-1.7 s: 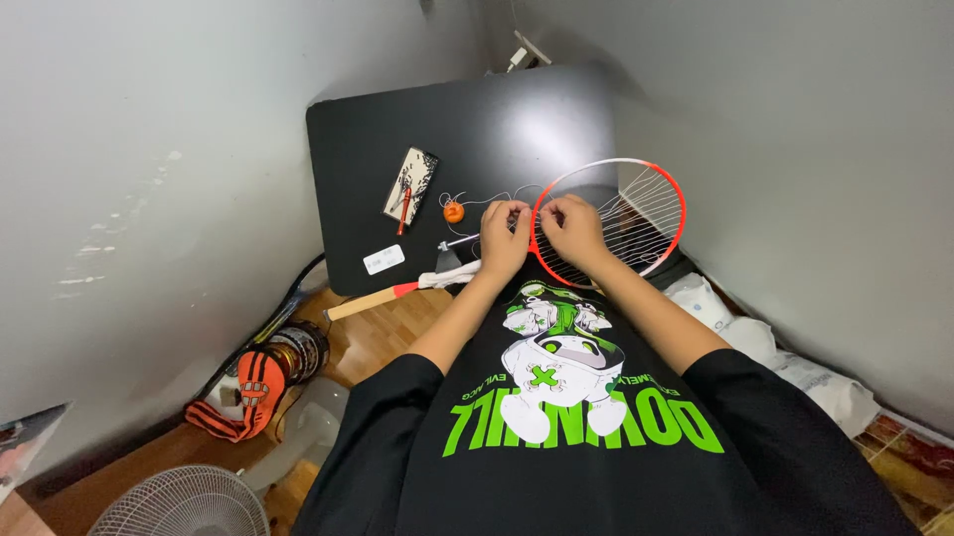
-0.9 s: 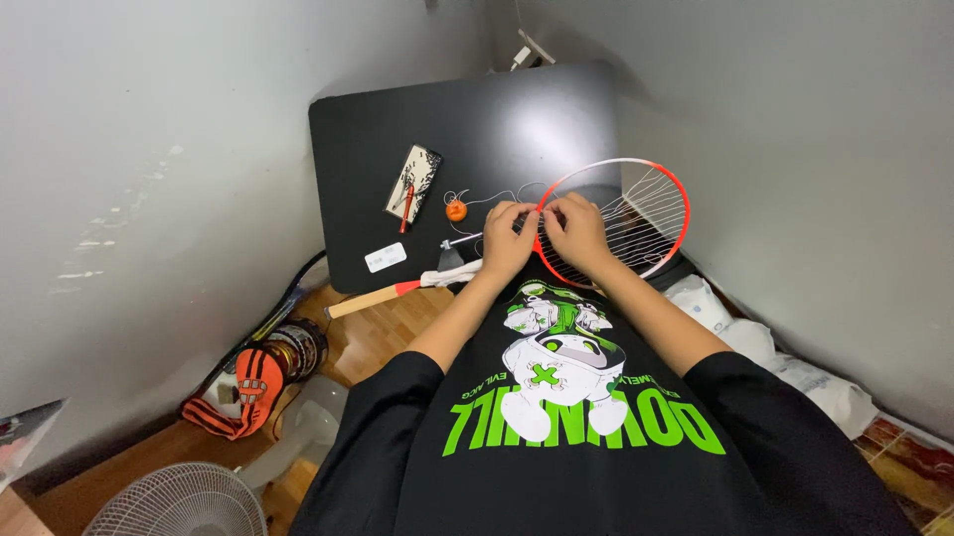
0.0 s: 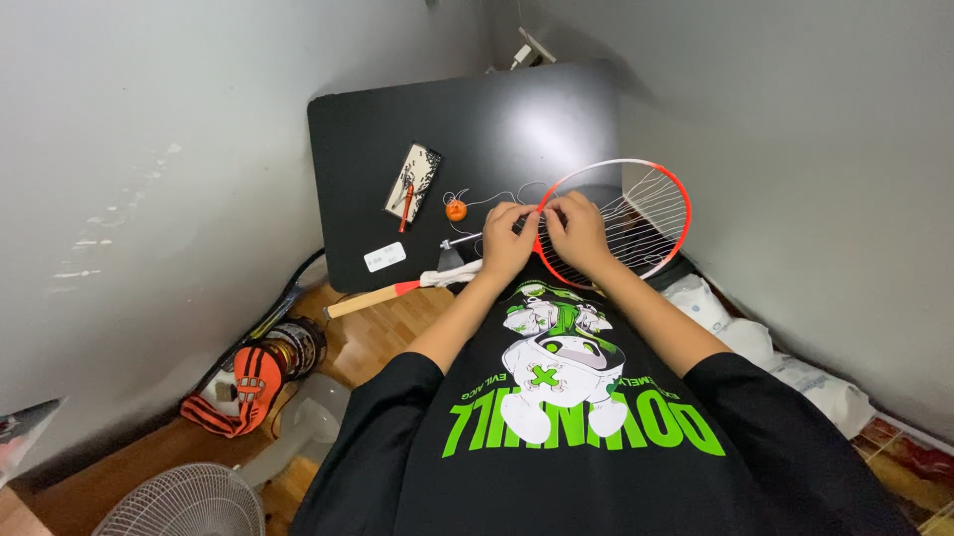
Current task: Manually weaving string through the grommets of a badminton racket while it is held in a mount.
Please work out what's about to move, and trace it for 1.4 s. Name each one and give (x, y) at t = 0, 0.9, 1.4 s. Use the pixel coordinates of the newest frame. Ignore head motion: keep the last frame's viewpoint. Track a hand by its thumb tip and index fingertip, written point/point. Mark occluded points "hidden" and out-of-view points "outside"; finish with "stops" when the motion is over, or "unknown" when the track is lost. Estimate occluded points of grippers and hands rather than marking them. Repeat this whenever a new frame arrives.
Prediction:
left hand: (535, 215)/(534, 210) (534, 212)/(533, 210) (504, 189)/(504, 193)

